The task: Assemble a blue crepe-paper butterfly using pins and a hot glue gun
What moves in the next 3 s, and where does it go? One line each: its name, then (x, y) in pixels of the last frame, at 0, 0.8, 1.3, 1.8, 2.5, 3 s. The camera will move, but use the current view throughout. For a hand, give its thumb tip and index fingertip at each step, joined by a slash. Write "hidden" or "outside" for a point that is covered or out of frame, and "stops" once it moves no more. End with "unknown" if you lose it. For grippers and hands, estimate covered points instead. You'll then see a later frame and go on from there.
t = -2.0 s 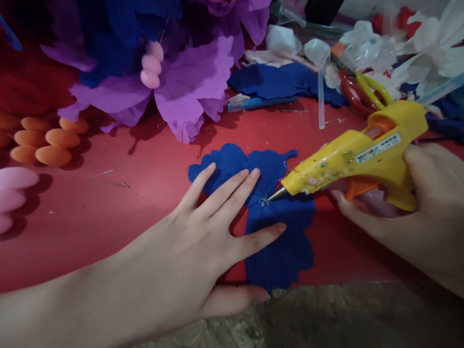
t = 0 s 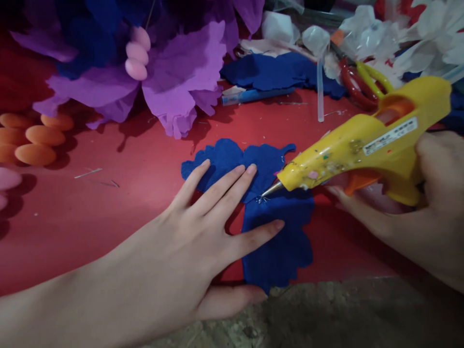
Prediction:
yellow hot glue gun: (373, 143) (376, 143) (369, 144) (386, 147) (380, 145) (381, 145)
right hand: (332, 179)/(364, 160) (339, 180)/(360, 164) (336, 182)/(363, 162) (329, 187)/(375, 166) (366, 185)/(368, 160) (366, 180)/(383, 176)

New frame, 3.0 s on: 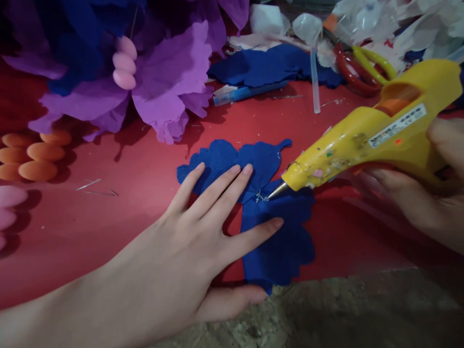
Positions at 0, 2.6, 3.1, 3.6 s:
yellow hot glue gun: (381, 133) hidden (394, 131) hidden

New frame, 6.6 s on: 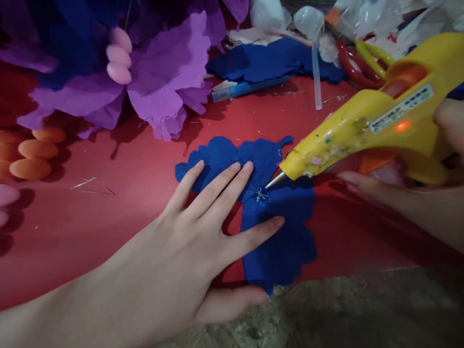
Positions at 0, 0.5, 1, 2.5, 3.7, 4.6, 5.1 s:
yellow hot glue gun: (384, 121) (368, 124) (414, 101) (414, 79) (447, 75) stops
left hand: (272, 293)/(282, 220) (272, 292)/(282, 220) (266, 284)/(279, 218) (242, 247)/(241, 192) (236, 246)/(248, 193) (240, 249)/(249, 192) (240, 246)/(253, 191)
right hand: (349, 180)/(377, 149) (333, 180)/(368, 148) (348, 166)/(379, 126) (399, 109)/(406, 91) (316, 136)/(306, 146) (264, 104)/(286, 106) (283, 98)/(261, 88)

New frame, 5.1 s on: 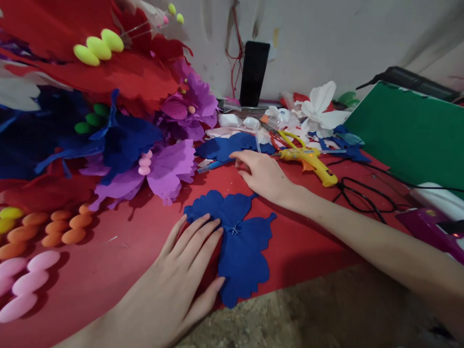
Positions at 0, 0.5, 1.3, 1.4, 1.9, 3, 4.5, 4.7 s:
blue crepe-paper butterfly: (235, 230) (235, 230) (235, 237) (238, 222) (239, 204) (249, 218) stops
left hand: (218, 272)/(226, 232) (220, 271)/(223, 233) (207, 260)/(207, 248) (199, 246)/(200, 231) (204, 222)/(206, 241) (210, 237)/(208, 259) (210, 240)/(213, 258) (211, 240)/(219, 255)
right hand: (240, 171)/(228, 165) (241, 201)/(246, 201) (249, 208)/(244, 190) (256, 200)/(254, 184) (264, 194)/(261, 186) (253, 215)/(254, 214) (253, 219)/(248, 214) (251, 219)/(252, 218)

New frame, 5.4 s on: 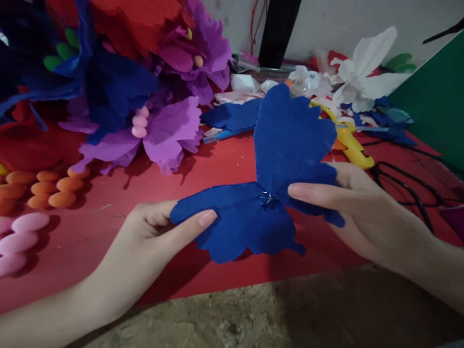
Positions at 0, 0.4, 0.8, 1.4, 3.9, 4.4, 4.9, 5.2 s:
blue crepe-paper butterfly: (267, 198) (269, 201) (312, 224) (325, 228) (277, 208) (273, 202) (268, 194) (266, 194)
right hand: (279, 192)/(273, 197) (266, 199)/(275, 203) (306, 230)/(289, 241) (302, 212)/(308, 223) (272, 207)/(272, 211) (272, 192)/(270, 204) (275, 194)/(264, 196) (266, 197)/(260, 186)

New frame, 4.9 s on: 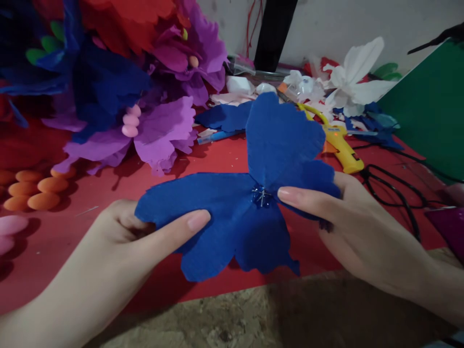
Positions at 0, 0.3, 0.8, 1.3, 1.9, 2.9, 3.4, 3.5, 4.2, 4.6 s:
blue crepe-paper butterfly: (261, 196) (259, 197) (254, 192) (255, 195) (251, 182) (246, 196) (249, 206) (249, 206) (248, 206) (263, 162)
left hand: (210, 220)/(213, 227) (212, 222)/(215, 237) (209, 215)/(210, 229) (228, 214)/(230, 215) (244, 193)/(232, 196) (236, 210)/(227, 208) (241, 217)/(232, 213) (241, 217)/(232, 213) (240, 215)/(231, 210) (235, 193)/(234, 202)
right hand: (267, 196)/(257, 198) (259, 199)/(253, 188) (259, 199)/(253, 190) (261, 189)/(263, 186) (266, 213)/(266, 193) (254, 204)/(261, 212) (249, 217)/(262, 214) (250, 218)/(262, 214) (255, 204)/(259, 190) (278, 159)/(290, 174)

